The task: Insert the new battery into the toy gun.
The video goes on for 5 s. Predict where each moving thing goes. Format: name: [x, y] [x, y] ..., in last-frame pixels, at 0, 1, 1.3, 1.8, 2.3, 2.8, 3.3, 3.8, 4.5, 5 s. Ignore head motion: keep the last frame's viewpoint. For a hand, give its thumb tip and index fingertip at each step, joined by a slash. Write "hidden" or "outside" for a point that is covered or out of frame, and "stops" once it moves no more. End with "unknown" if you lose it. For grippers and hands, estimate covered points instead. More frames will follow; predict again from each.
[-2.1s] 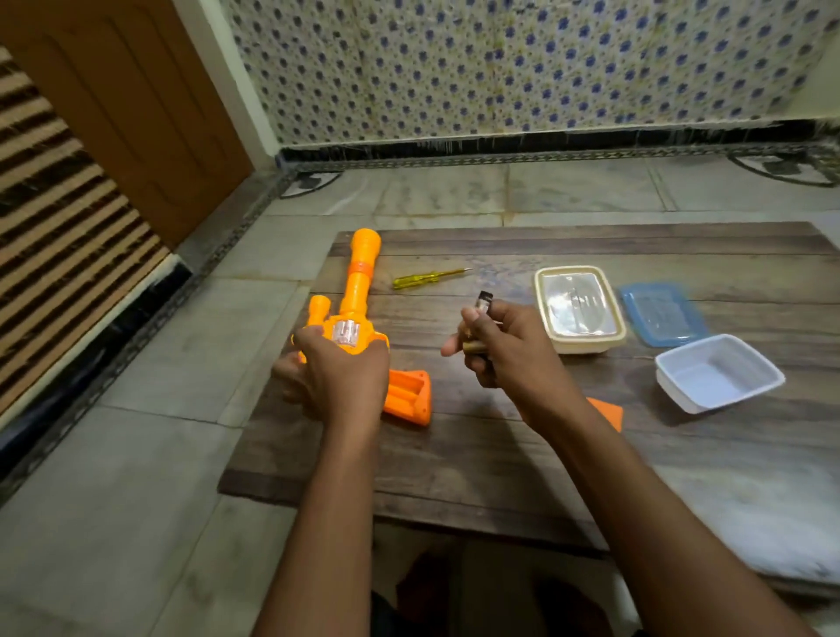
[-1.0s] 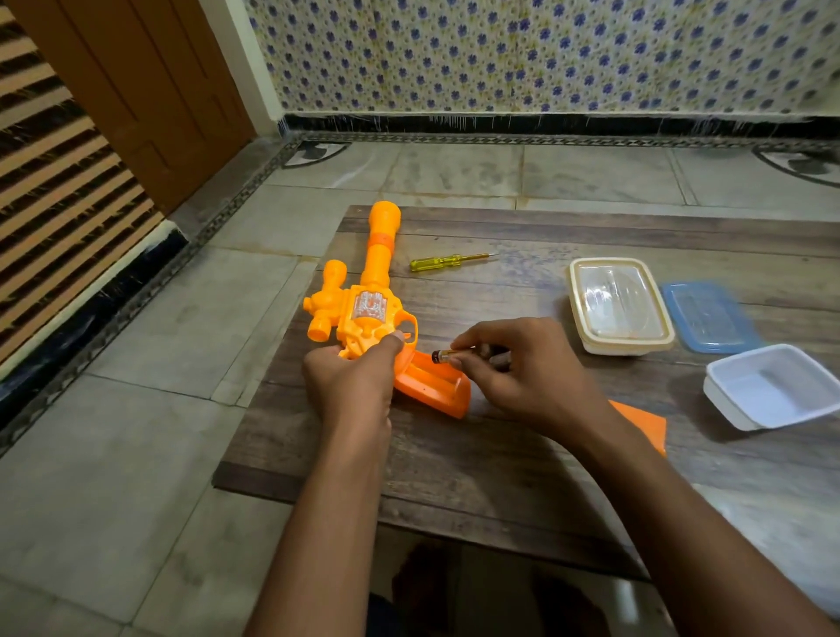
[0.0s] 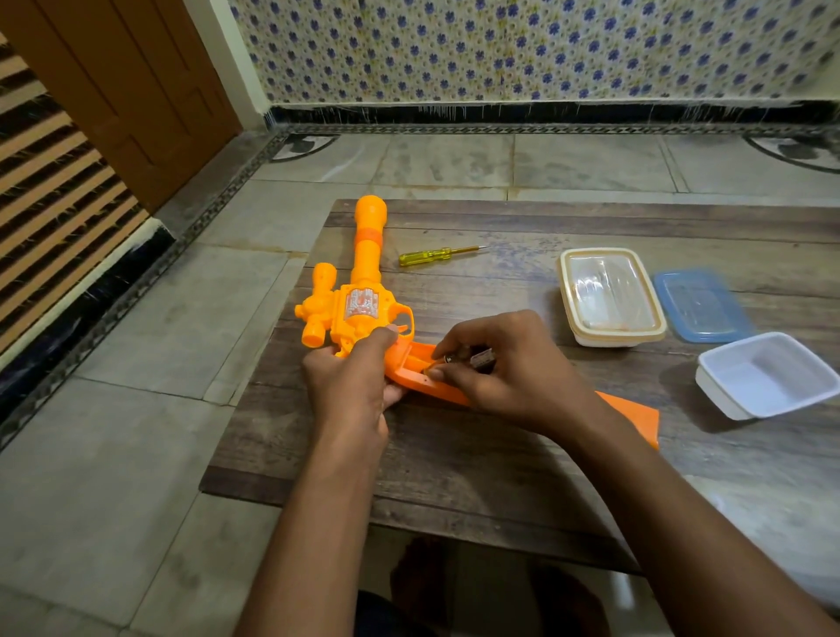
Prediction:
AA battery: [438, 366] [504, 341] [523, 334] [517, 304] [511, 271] [463, 347] [452, 356] [446, 361] [448, 350] [438, 354]
AA battery: [482, 359] [505, 333] [544, 352] hidden hidden hidden hidden hidden hidden hidden
right hand: [436, 365]/[433, 355] [495, 291]/[475, 318] [519, 334]/[486, 315] [501, 288]/[513, 311] [499, 280]/[501, 326] [456, 349]/[454, 338] [456, 348]/[458, 364] [442, 359]/[456, 360] [447, 328]/[476, 338] [439, 355]/[489, 355]

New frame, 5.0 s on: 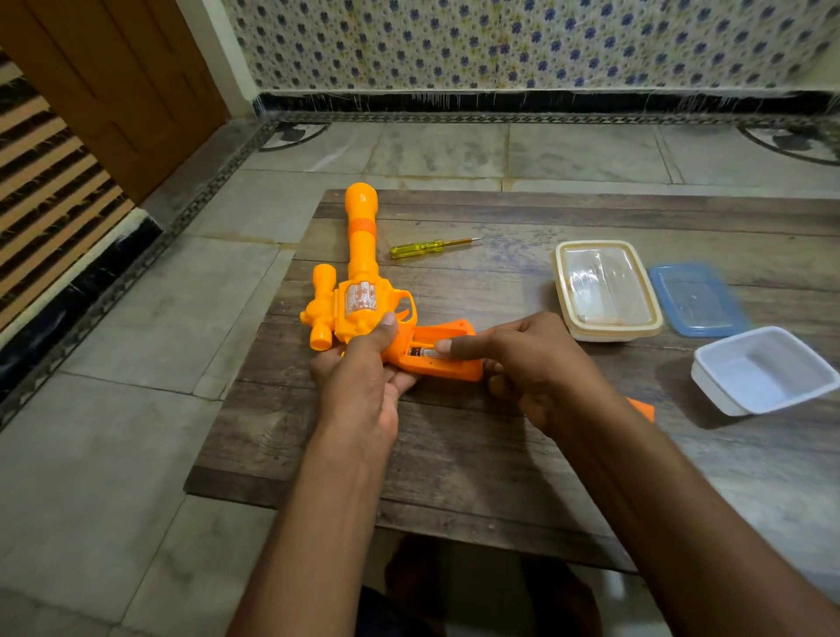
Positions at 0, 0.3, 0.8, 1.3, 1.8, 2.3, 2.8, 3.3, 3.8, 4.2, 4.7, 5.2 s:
AA battery: hidden hidden [522, 346] [532, 345] [514, 340] [515, 311] [515, 303] [467, 340] [457, 331] [452, 339] [445, 349] [448, 351]
left hand: [400, 318]/[376, 310] [401, 320]/[379, 308] [401, 319]/[380, 312] [401, 320]/[379, 312] [401, 320]/[376, 313] [402, 319]/[376, 310] [399, 320]/[375, 315] [409, 318]/[374, 313] stops
right hand: [430, 351]/[481, 351] [435, 353]/[474, 357] [494, 317]/[481, 318] [512, 326]/[484, 315] [507, 366]/[469, 310] [503, 341]/[496, 303] [503, 305]/[488, 278] [470, 334]/[452, 330] [435, 336]/[431, 325] [430, 336]/[430, 337] stops

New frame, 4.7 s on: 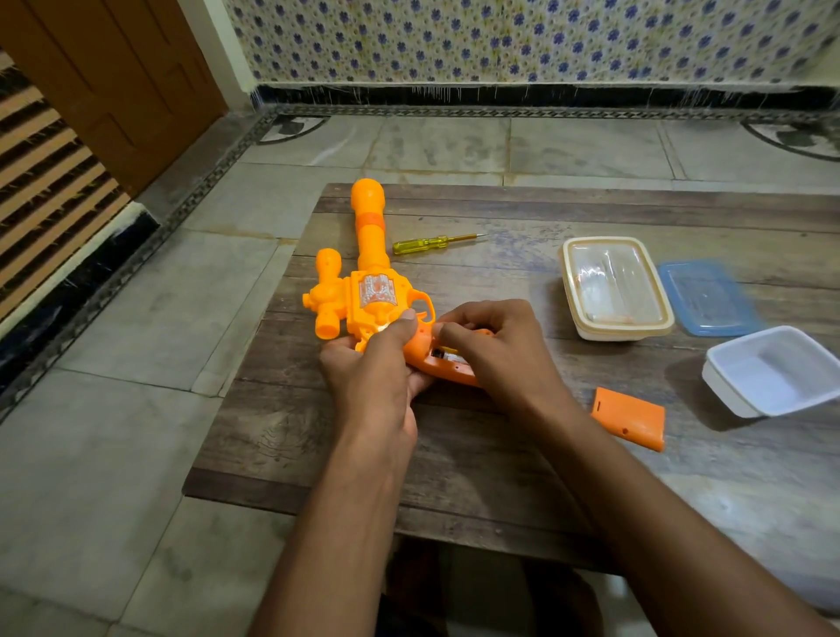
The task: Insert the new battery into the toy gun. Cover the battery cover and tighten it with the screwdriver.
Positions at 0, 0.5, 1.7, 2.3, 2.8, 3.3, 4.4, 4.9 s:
orange battery cover: [629, 418] [629, 418] hidden [692, 469] [707, 445] [570, 403] [505, 408] [490, 404]
left hand: [418, 315]/[387, 303] [418, 318]/[390, 306] [431, 323]/[391, 311] [438, 328]/[391, 317] [436, 329]/[393, 316] [439, 332]/[399, 317] [438, 333]/[406, 327] [440, 331]/[407, 320]
right hand: [441, 326]/[429, 337] [437, 331]/[432, 333] [522, 349]/[523, 321] [624, 432]/[617, 382] [621, 397]/[627, 377] [492, 364]/[509, 339] [451, 397]/[451, 353] [447, 395]/[448, 356]

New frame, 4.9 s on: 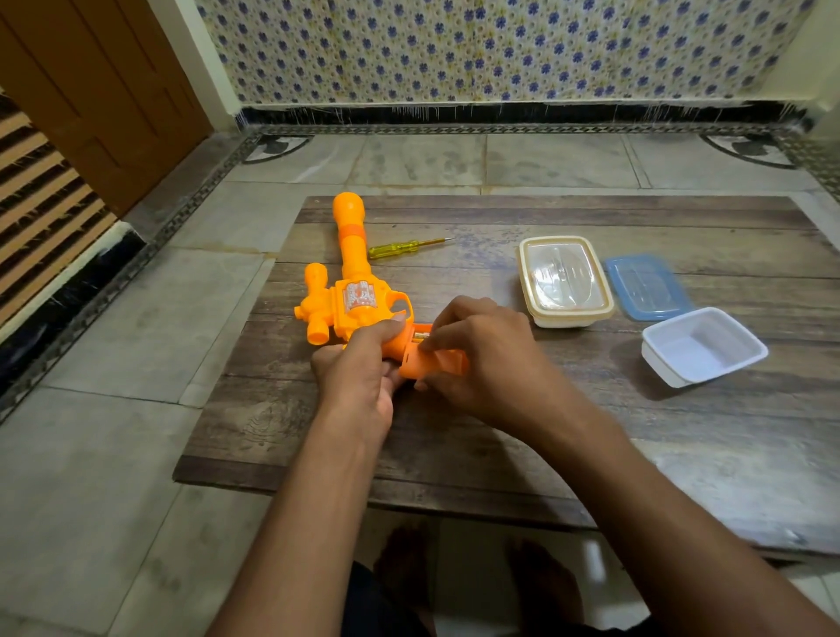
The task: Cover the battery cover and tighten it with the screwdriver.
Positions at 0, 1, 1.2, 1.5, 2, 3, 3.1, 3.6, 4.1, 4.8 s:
orange battery cover: [430, 361] [440, 353] [442, 351] [442, 350] [444, 351] [436, 351] [430, 351] stops
left hand: [408, 322]/[378, 313] [412, 326]/[388, 317] [425, 341]/[397, 325] [426, 344]/[396, 324] [425, 340]/[389, 322] [422, 345]/[395, 327] [417, 345]/[394, 327] [417, 342]/[398, 324] stops
right hand: [413, 377]/[414, 343] [439, 382]/[431, 332] [456, 387]/[438, 320] [515, 340]/[487, 328] [535, 405]/[519, 400] [455, 347]/[434, 339] [446, 349]/[430, 347] [428, 357]/[422, 348] stops

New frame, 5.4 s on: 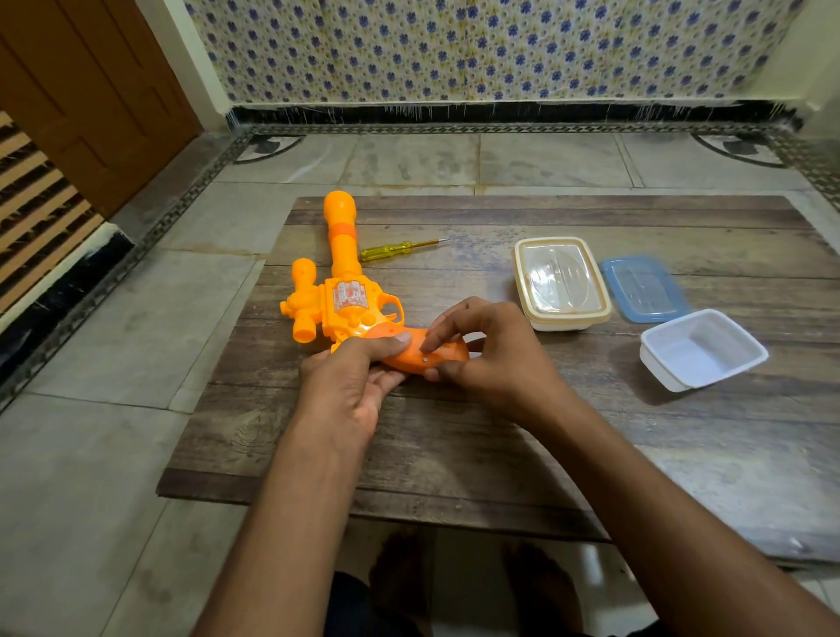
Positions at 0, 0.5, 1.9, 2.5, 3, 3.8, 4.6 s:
orange toy gun: [350, 296] [348, 296] [308, 294] [319, 292] [342, 295] [351, 289] [357, 287]
orange battery cover: [428, 352] [420, 351] [384, 356] [400, 351] [427, 354] [442, 347] [450, 346]
yellow screwdriver: [398, 248] [398, 248] [374, 253] [394, 245] [452, 274] [461, 283] [479, 273]
left hand: [409, 341]/[382, 325] [409, 341]/[384, 326] [353, 331]/[321, 320] [370, 324]/[333, 317] [400, 323]/[339, 299] [416, 333]/[383, 317] [425, 343]/[400, 318]
right hand: [426, 377]/[421, 352] [427, 357]/[422, 349] [400, 261]/[373, 236] [415, 257]/[387, 231] [454, 288]/[445, 259] [448, 297]/[449, 279] [461, 296]/[470, 275]

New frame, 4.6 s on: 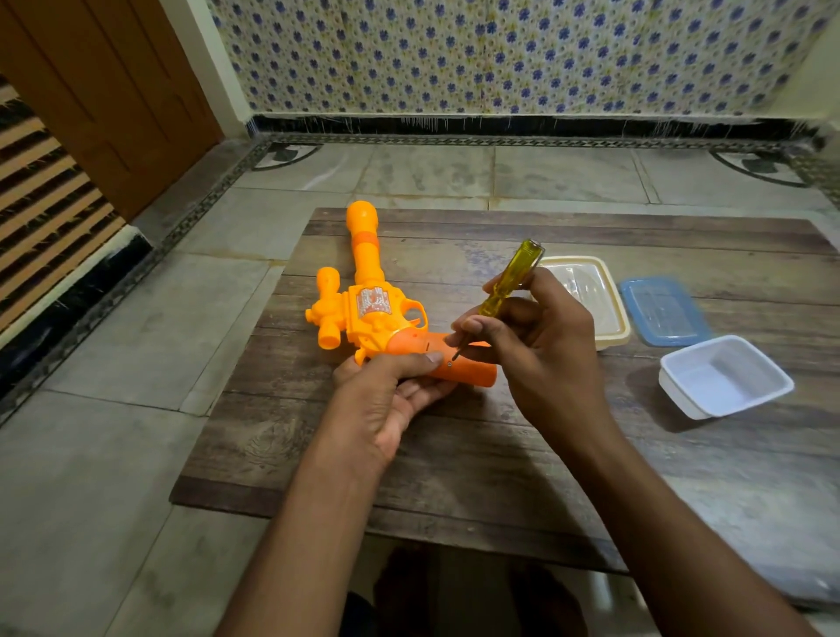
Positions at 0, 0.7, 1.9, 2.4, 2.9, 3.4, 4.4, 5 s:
orange battery cover: [465, 364] [464, 367] [457, 362] [462, 368] [460, 368] [458, 368] [450, 374] [442, 379]
yellow screwdriver: [499, 294] [496, 298] [460, 309] [472, 318] [465, 329] [459, 334] [455, 332] [440, 336]
left hand: [440, 360]/[415, 333] [439, 362]/[420, 335] [429, 355]/[415, 339] [433, 353]/[401, 336] [431, 352]/[403, 339] [424, 341]/[406, 336] [423, 338]/[405, 332] [417, 347]/[412, 335]
right hand: [479, 315]/[489, 295] [479, 314]/[491, 304] [431, 336]/[452, 257] [454, 306]/[476, 257] [457, 302]/[466, 277] [450, 307]/[452, 273] [461, 302]/[451, 274] [434, 325]/[430, 285]

